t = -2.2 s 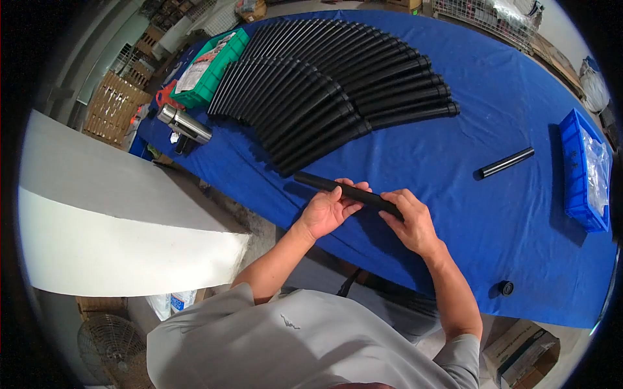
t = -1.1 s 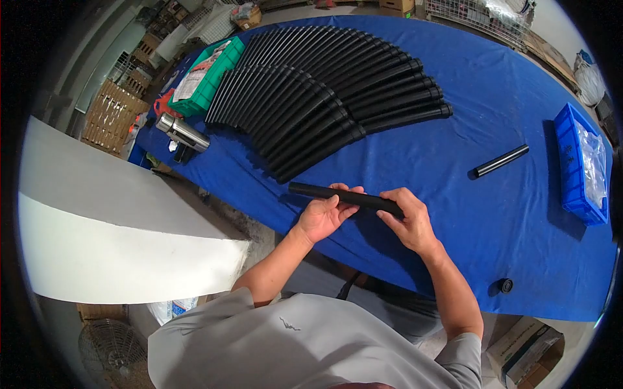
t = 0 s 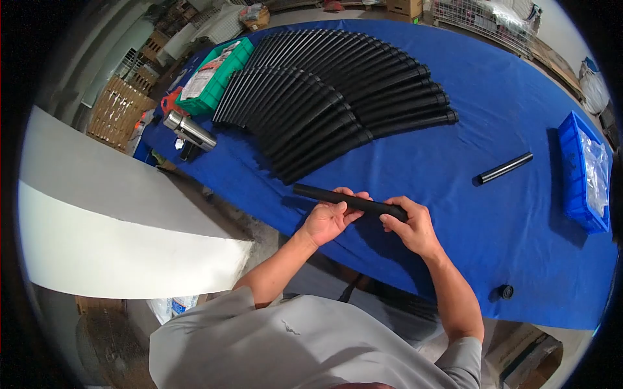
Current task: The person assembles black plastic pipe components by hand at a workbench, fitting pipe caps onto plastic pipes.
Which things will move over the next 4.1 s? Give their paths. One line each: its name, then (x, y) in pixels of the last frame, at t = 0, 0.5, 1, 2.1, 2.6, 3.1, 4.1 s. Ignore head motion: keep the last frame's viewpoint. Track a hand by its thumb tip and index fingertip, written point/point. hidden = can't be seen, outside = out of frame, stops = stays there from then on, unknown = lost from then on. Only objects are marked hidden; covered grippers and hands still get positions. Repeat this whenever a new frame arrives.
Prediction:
black plastic pipe: (349, 200) (350, 200) (350, 199) (383, 196) (389, 215) (388, 212) (404, 81)
black pipe cap: (400, 214) (400, 217) (402, 213) (437, 192) (435, 185) (434, 183) (435, 76)
left hand: (342, 203)/(350, 192) (342, 201)/(352, 192) (341, 197)/(351, 189) (314, 190)/(338, 190) (383, 231)/(384, 215) (383, 230)/(383, 212) (395, 95)/(392, 82)
right hand: (384, 216)/(385, 205) (381, 223)/(383, 210) (387, 219)/(387, 203) (420, 197)/(423, 179) (427, 192)/(426, 168) (426, 191)/(427, 166) (419, 188)/(426, 167)

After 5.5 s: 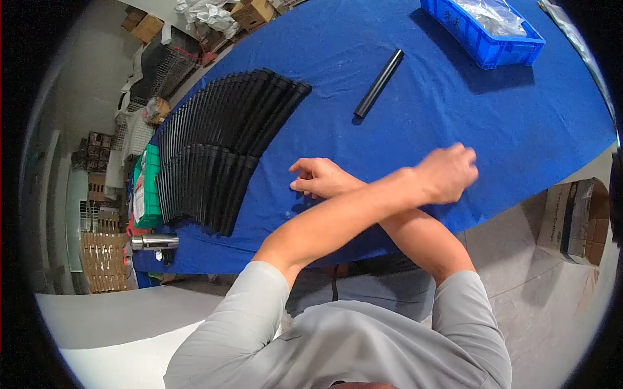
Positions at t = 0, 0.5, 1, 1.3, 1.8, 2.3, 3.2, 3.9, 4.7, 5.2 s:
black plastic pipe: (379, 84) (360, 91) (277, 211) (268, 217) (266, 218) (267, 218) (291, 229) (285, 233) (269, 226) (287, 222)
left hand: (462, 180)/(461, 177) (354, 116)/(337, 112) (264, 233)/(254, 225) (253, 227)/(244, 216) (326, 163)/(322, 151) (281, 219)/(266, 200) (288, 243)/(277, 227) (274, 242)/(281, 233) (257, 230)/(269, 222) (288, 232)/(272, 217)
right hand: (293, 187)/(294, 174) (296, 207)/(294, 204) (299, 220)/(298, 221) (294, 205)/(292, 205) (338, 115)/(321, 121) (305, 227)/(297, 228) (299, 239)/(274, 229) (298, 238)/(275, 229) (291, 231)/(270, 212) (295, 229)/(275, 219)

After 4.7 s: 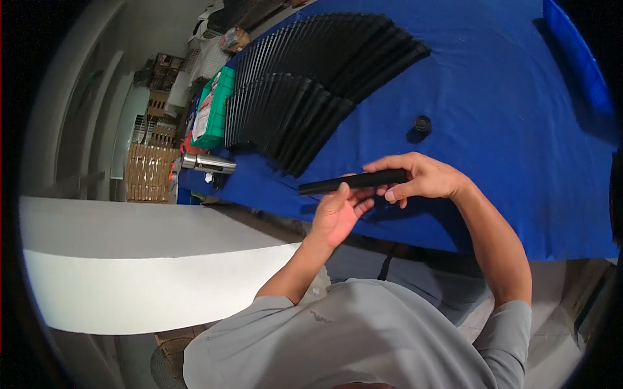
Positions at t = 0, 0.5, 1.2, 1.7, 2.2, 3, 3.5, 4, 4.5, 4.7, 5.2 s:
black plastic pipe: (352, 181) (373, 182) (361, 188) (345, 171) (340, 159) (347, 151) (344, 151) (351, 158) (356, 166) stops
black pipe cap: (422, 124) (422, 124) (422, 124) (419, 126) (415, 128) (399, 145) (394, 145) (398, 145) (403, 153) stops
left hand: (342, 182)/(357, 177) (373, 194)/(361, 172) (361, 203)/(355, 184) (363, 170)/(364, 153) (368, 161)/(364, 142) (365, 153)/(363, 138) (366, 150)/(365, 139) (328, 164)/(339, 147) (336, 169)/(340, 157) stops
right hand: (386, 197)/(365, 167) (390, 195)/(369, 177) (392, 196)/(371, 173) (394, 164)/(392, 126) (412, 139)/(412, 120) (393, 156)/(392, 139) (389, 156)/(389, 138) (392, 155)/(391, 139) (388, 162)/(389, 147) stops

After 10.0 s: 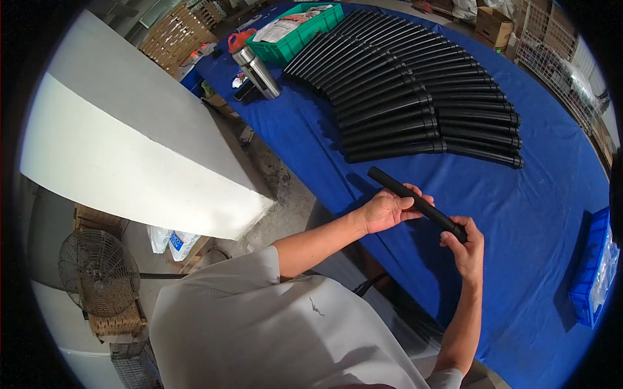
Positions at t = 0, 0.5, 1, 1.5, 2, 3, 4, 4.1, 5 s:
black plastic pipe: (417, 201) (418, 203) (426, 207) (427, 208) (443, 220) (483, 165) hidden hidden hidden
black pipe cap: (460, 233) (460, 232) (470, 232) (472, 232) (483, 226) (520, 177) hidden hidden hidden
black smartphone: (243, 89) (243, 89) (243, 89) (243, 89) (243, 89) (243, 89) (243, 89) (243, 89) (235, 105)
left hand: (411, 200)/(418, 192) (411, 203)/(418, 193) (412, 204)/(419, 192) (410, 201)/(421, 193) (436, 232)/(446, 212) (495, 174)/(495, 166) (253, 128)/(251, 130) (248, 118)/(244, 113) (237, 116)/(235, 118)
right hand: (445, 231)/(449, 223) (446, 227)/(450, 220) (456, 226)/(458, 220) (456, 228)/(459, 221) (472, 223)/(479, 214) (509, 215)/(512, 209) (496, 217)/(500, 213) stops

